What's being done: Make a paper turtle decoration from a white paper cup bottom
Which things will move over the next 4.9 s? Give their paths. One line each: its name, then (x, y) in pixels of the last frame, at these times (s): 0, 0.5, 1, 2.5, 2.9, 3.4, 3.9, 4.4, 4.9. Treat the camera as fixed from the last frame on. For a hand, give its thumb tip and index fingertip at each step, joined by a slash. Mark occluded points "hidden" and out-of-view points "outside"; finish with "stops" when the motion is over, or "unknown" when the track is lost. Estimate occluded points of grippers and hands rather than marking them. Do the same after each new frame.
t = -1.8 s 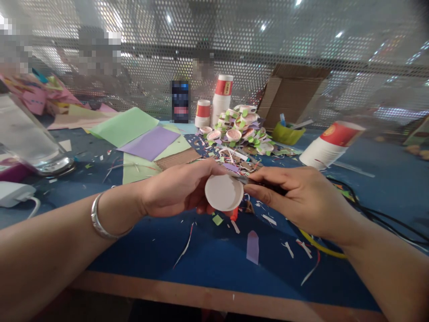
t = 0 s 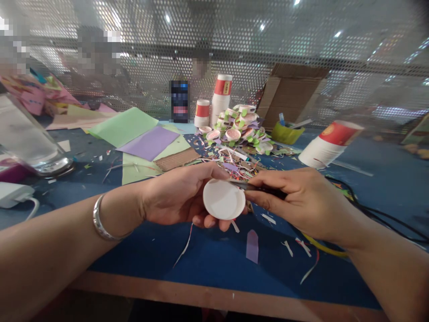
white paper cup bottom: (224, 199) (219, 205) (220, 201) (220, 177) (220, 183) (225, 208) (225, 204) (218, 177) (221, 181)
small dark metal snips: (256, 188) (254, 192) (268, 181) (265, 173) (261, 184) (261, 194) (262, 192) (259, 178) (258, 181)
left hand: (230, 176)/(246, 215) (227, 179)/(239, 228) (231, 177)/(235, 216) (235, 179)/(239, 176) (232, 188)/(237, 188) (241, 204)/(241, 211) (239, 201)/(241, 206) (234, 172)/(232, 178) (237, 177)/(232, 185)
right hand: (242, 199)/(246, 203) (242, 203)/(249, 209) (241, 193)/(250, 193) (247, 179)/(248, 184) (238, 191)/(242, 195) (246, 206)/(252, 212) (243, 200)/(253, 209) (243, 181)/(248, 196) (240, 188)/(247, 202)

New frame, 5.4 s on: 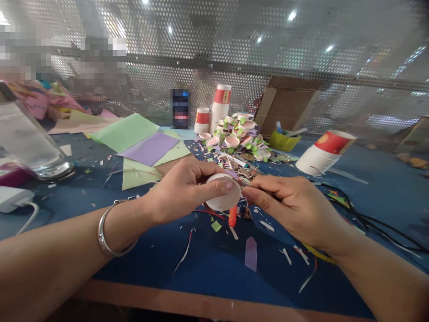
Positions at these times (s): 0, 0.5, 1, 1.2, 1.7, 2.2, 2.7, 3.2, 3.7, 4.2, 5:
white paper cup bottom: (223, 191) (222, 186) (227, 188) (229, 188) (221, 177) (220, 177) (221, 180) (221, 182) (221, 182) (221, 183) (220, 177)
small dark metal snips: (258, 187) (256, 174) (256, 185) (259, 185) (257, 174) (256, 182) stops
left hand: (238, 184)/(236, 192) (230, 176)/(224, 175) (236, 181)/(230, 168) (243, 205)/(239, 176) (229, 201)/(227, 167) (228, 195)/(227, 164) (227, 196)/(228, 169) (229, 199)/(227, 172) (229, 199)/(226, 171) (231, 202)/(228, 173) (225, 192)/(226, 167)
right hand: (241, 190)/(247, 209) (247, 179)/(248, 196) (234, 193)/(242, 198) (235, 193)/(246, 199) (250, 175)/(252, 193) (240, 184)/(248, 200) (240, 184)/(248, 202) (239, 186)/(250, 206) (239, 186)/(247, 205) (240, 186)/(246, 203) (237, 186)/(250, 206)

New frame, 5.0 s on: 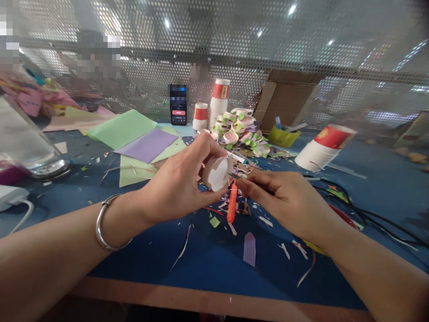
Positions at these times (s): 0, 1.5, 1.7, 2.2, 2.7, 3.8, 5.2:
white paper cup bottom: (217, 173) (216, 170) (219, 172) (220, 188) (225, 199) (231, 194) (228, 181)
small dark metal snips: (253, 180) (255, 181) (256, 183) (258, 181) (257, 184) (257, 170) (259, 183)
left hand: (223, 187)/(224, 162) (239, 194)/(214, 157) (242, 188)/(217, 160) (233, 176)/(215, 168) (241, 197)/(229, 184) (240, 191)/(242, 176) (233, 179)/(220, 160)
right hand: (235, 181)/(248, 201) (235, 180)/(251, 198) (236, 182)/(249, 198) (234, 185)/(255, 197) (236, 185)/(240, 190) (238, 187)/(238, 178) (242, 187)/(245, 182)

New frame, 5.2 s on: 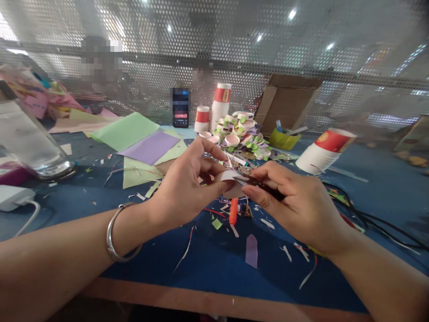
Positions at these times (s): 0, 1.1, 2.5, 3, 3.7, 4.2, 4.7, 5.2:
white paper cup bottom: (231, 183) (227, 192) (226, 193) (215, 178) (220, 172) (220, 173) stops
small dark metal snips: (261, 185) (261, 191) (259, 181) (259, 179) (256, 175) (252, 177) (252, 180) (253, 181)
left hand: (236, 182)/(223, 163) (234, 187)/(220, 168) (234, 182)/(223, 169) (229, 185)/(220, 164) (234, 194)/(232, 160) (217, 184)/(239, 158) (221, 187)/(244, 163) (226, 193)/(237, 163)
right hand: (244, 190)/(248, 185) (242, 194)/(248, 199) (244, 183)/(257, 202) (243, 179)/(250, 195) (245, 178)/(245, 190) (241, 180)/(247, 200) (239, 184)/(247, 203) (241, 183)/(254, 207)

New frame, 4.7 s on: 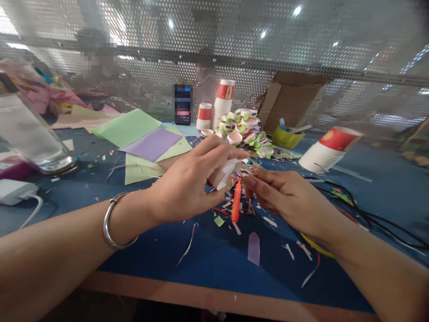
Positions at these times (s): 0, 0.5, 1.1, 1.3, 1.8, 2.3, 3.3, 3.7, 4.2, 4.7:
white paper cup bottom: (225, 174) (223, 172) (221, 171) (222, 171) (218, 180) (225, 193) (230, 196) (233, 198) (237, 206) (248, 222)
small dark metal snips: (256, 177) (257, 178) (260, 179) (261, 178) (260, 177) (258, 188) (262, 188) (264, 190) (266, 187) (278, 163)
left hand: (225, 184)/(249, 160) (230, 190)/(241, 160) (237, 196)/(236, 163) (234, 182)/(238, 161) (234, 178)/(227, 168) (239, 194)/(234, 184) (245, 197)/(241, 191) (244, 203)/(244, 194) (269, 197)/(249, 193) (265, 208)/(256, 204)
right hand: (243, 180)/(251, 200) (245, 180)/(258, 204) (245, 181)/(274, 201) (247, 180)/(273, 202) (242, 183)/(255, 196) (233, 195)/(240, 194) (246, 195)/(247, 200) (250, 199)/(256, 203) (255, 200)/(259, 205) (261, 179)/(266, 187)

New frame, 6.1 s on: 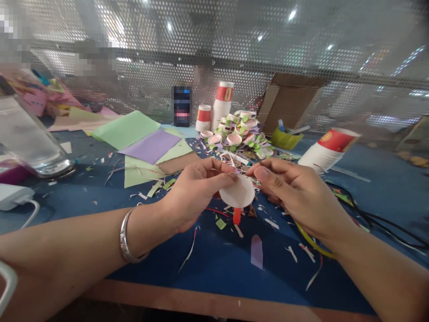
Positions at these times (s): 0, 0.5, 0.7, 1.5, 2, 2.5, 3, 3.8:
white paper cup bottom: (237, 191) (231, 184) (228, 181) (233, 182) (234, 183) (235, 185) (236, 188) (232, 185)
small dark metal snips: (263, 167) (260, 179) (261, 180) (260, 180) (262, 180) (262, 181) (264, 183) (266, 177)
left hand: (241, 174)/(233, 175) (237, 174)/(231, 171) (235, 172)/(229, 167) (240, 173)/(231, 163) (242, 174)/(231, 166) (243, 176)/(229, 168) (245, 180)/(232, 170) (238, 170)/(228, 168)
right hand: (254, 169)/(249, 179) (244, 183)/(244, 186) (245, 184)/(244, 186) (247, 185)/(246, 189) (250, 185)/(249, 188) (249, 185)/(251, 191) (250, 191)/(251, 194) (251, 182)/(250, 189)

